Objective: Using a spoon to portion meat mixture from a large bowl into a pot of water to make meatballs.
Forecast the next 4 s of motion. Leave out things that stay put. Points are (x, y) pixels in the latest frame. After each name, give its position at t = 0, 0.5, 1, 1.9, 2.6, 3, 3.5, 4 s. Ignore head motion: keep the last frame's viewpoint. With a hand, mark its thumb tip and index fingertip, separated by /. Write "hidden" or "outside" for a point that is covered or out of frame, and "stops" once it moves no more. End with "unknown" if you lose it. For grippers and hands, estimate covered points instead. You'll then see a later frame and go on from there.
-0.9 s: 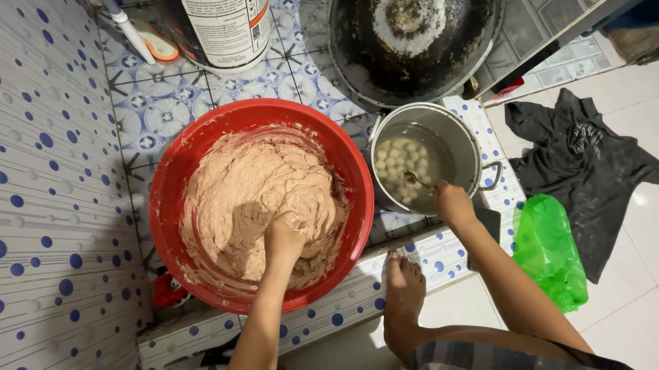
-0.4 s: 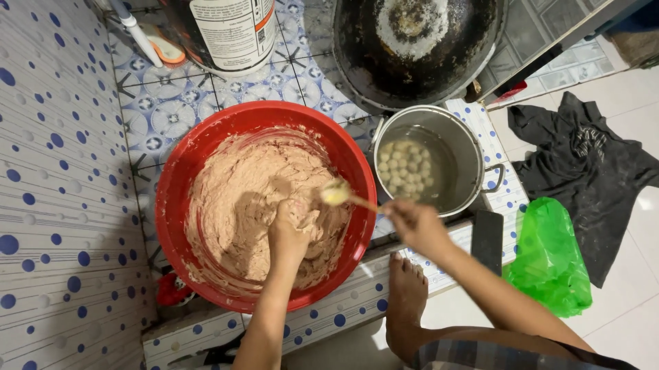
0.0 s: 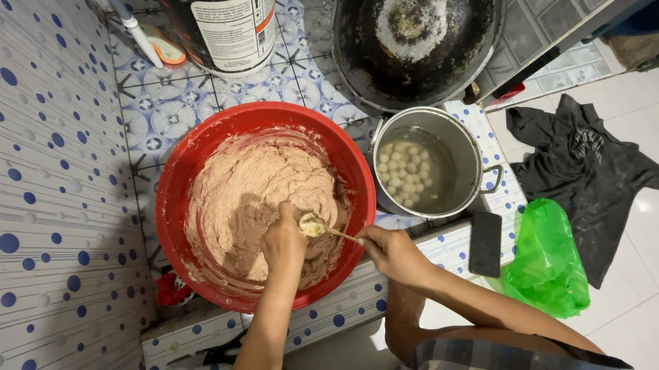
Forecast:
metal spoon: (331, 231) (329, 229) (384, 167) (424, 156) (420, 173) (414, 183) (417, 176) (415, 164)
raw meatball: (301, 214) (306, 221) (362, 154) hidden hidden hidden hidden hidden
left hand: (298, 221)/(294, 211) (287, 196)/(306, 212) (316, 210)/(310, 191) (307, 245)/(304, 238) (260, 201)/(275, 210) (286, 214)/(275, 206) (281, 208)/(297, 210) (288, 220)/(279, 204)
right hand: (361, 242)/(355, 242) (359, 233)/(352, 229) (415, 188)/(407, 182) (452, 178)/(443, 175) (443, 187)/(439, 183) (436, 191)/(433, 191) (439, 189)/(436, 187) (441, 179)/(435, 179)

